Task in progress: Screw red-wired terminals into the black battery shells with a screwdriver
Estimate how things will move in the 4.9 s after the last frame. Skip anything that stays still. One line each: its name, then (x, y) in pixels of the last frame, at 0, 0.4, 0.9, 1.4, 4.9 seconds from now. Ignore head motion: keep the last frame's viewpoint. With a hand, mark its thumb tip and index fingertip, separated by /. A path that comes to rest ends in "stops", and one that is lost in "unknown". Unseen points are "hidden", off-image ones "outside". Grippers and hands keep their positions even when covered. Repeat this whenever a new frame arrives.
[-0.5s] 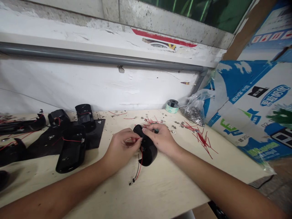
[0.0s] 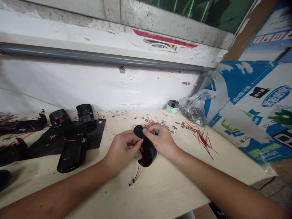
black battery shell with red wires: (146, 146) (146, 135) (138, 137) (137, 137) hidden
green-handled screwdriver: (156, 132) (156, 128) (156, 123) (146, 131) hidden
left hand: (142, 139)/(143, 145) (137, 129)/(134, 124) (139, 130)/(138, 126) (138, 131)/(138, 126) (146, 147)/(147, 145)
right hand: (143, 129)/(146, 137) (150, 121)/(149, 129) (151, 121)/(153, 117) (142, 128)/(148, 134) unknown

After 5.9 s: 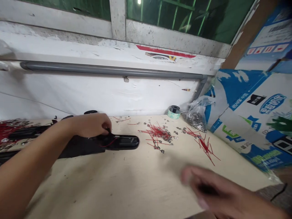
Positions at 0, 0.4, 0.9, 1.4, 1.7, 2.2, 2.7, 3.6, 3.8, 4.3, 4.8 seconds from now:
black battery shell with red wires: (118, 142) (139, 133) (145, 148) (137, 160) (137, 155) (139, 157) stops
green-handled screwdriver: hidden (157, 131) (161, 138) (158, 135) (157, 134) (154, 131) (151, 131) (150, 133) (149, 134) (148, 134) (151, 132)
left hand: (105, 134)/(108, 134) (124, 135)/(127, 138) (136, 149)/(146, 134) (147, 142)/(146, 144) (145, 139)/(144, 142) (144, 141)/(144, 144) stops

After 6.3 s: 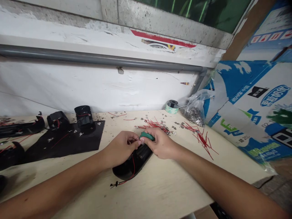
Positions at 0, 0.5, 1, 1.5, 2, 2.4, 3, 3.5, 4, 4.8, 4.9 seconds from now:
black battery shell with red wires: (133, 162) (134, 154) (140, 151) (146, 153) (144, 146) (144, 151) (145, 156) (143, 155) (151, 149) (141, 139) (142, 141)
green-handled screwdriver: (146, 136) (151, 129) (152, 126) (154, 123) (156, 120) (154, 121) (150, 127) (151, 126) (153, 121) (150, 128) (150, 129)
left hand: (143, 141)/(141, 147) (139, 133)/(137, 137) (131, 134)/(144, 130) (134, 138)/(141, 138) (140, 138)/(143, 141) (142, 140)/(143, 144) (144, 145)/(144, 149) (142, 145)/(145, 153) (143, 139)/(145, 129) (140, 135)/(142, 130) (141, 135)/(143, 130)
right hand: (140, 138)/(143, 143) (143, 132)/(148, 141) (144, 130)/(142, 131) (144, 132)/(141, 132) (146, 124)/(145, 128) (145, 126)/(144, 132) (144, 134)/(145, 140) (144, 133)/(147, 139) (147, 125)/(146, 130) (142, 133)/(143, 129) (141, 135)/(142, 132)

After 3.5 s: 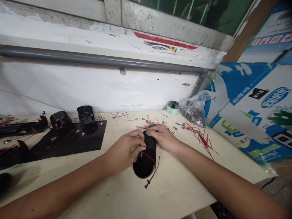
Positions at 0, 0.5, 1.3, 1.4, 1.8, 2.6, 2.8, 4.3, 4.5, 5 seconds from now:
black battery shell with red wires: (145, 155) (152, 149) (143, 139) (144, 141) (145, 142) (145, 142) (145, 143) (145, 145) (145, 145) (149, 126)
green-handled screwdriver: (152, 126) (155, 121) (151, 128) (152, 129) (152, 131) (153, 132) (153, 132) (153, 134) (152, 134) hidden
left hand: (144, 145)/(147, 153) (145, 139)/(146, 129) (142, 135)/(144, 130) (143, 135)/(144, 130) (143, 137)/(144, 131) (143, 137)/(146, 131) (144, 137)/(146, 131) (145, 137)/(146, 133) (145, 138)/(146, 134) (139, 134)/(134, 130)
right hand: (146, 133)/(148, 139) (149, 126)/(148, 130) (144, 133)/(144, 129) (143, 135)/(143, 132) (141, 136)/(141, 132) (142, 137)/(142, 135) (142, 138)/(142, 135) (142, 140)/(141, 136) (141, 140)/(140, 136) (153, 119)/(154, 124)

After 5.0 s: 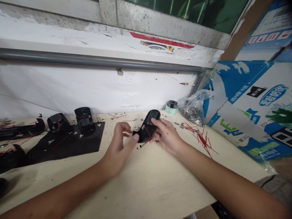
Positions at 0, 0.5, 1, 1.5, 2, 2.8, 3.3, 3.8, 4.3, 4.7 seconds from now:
black battery shell with red wires: (147, 127) (151, 124) (152, 125) (148, 130) (144, 133) (146, 132) (146, 136) (143, 136) (127, 126) (133, 137)
green-handled screwdriver: hidden hidden hidden (160, 126) (157, 128) hidden hidden (154, 130) (157, 124) (155, 133)
left hand: (137, 135)/(132, 132) (140, 142)/(141, 141) (130, 131)/(129, 134) (139, 133)/(141, 124) (142, 138)/(145, 134) (141, 139)/(150, 134) (138, 127)/(137, 121) (140, 130)/(141, 132) (128, 123)/(128, 125) (131, 132)/(128, 126)
right hand: (150, 120)/(152, 124) (154, 117)/(156, 122) (157, 116)/(160, 122) (148, 123)/(153, 131) (145, 126)/(150, 134) (147, 124)/(150, 131) (148, 125)/(148, 128) (149, 122)/(148, 128) (148, 130)/(148, 127) (149, 136)/(155, 139)

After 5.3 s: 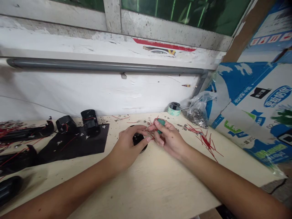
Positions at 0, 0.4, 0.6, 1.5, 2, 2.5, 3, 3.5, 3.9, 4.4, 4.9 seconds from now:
green-handled screwdriver: (160, 124) (154, 130) (156, 131) (154, 131) (151, 134) (152, 133) (154, 131) (155, 131) (153, 132) stops
red wire with metal terminal: (150, 135) (142, 131) (132, 126) (146, 137) (143, 133) (144, 134) (145, 135) (145, 135) (146, 135) (146, 136) (143, 133)
left hand: (149, 137)/(149, 130) (140, 123)/(140, 126) (135, 120)/(134, 123) (146, 135)/(147, 140) (143, 130)/(143, 136) (145, 134)/(144, 141) (145, 133)/(144, 141) (145, 136)/(143, 143) (145, 136)/(145, 143) (145, 136)/(143, 144) (144, 132)/(144, 138)
right hand: (156, 121)/(156, 127) (148, 130)/(149, 135) (153, 125)/(155, 130) (148, 130)/(150, 135) (145, 135)/(145, 139) (146, 133)/(146, 138) (149, 130)/(150, 136) (149, 130)/(150, 137) (147, 132)/(149, 139) stops

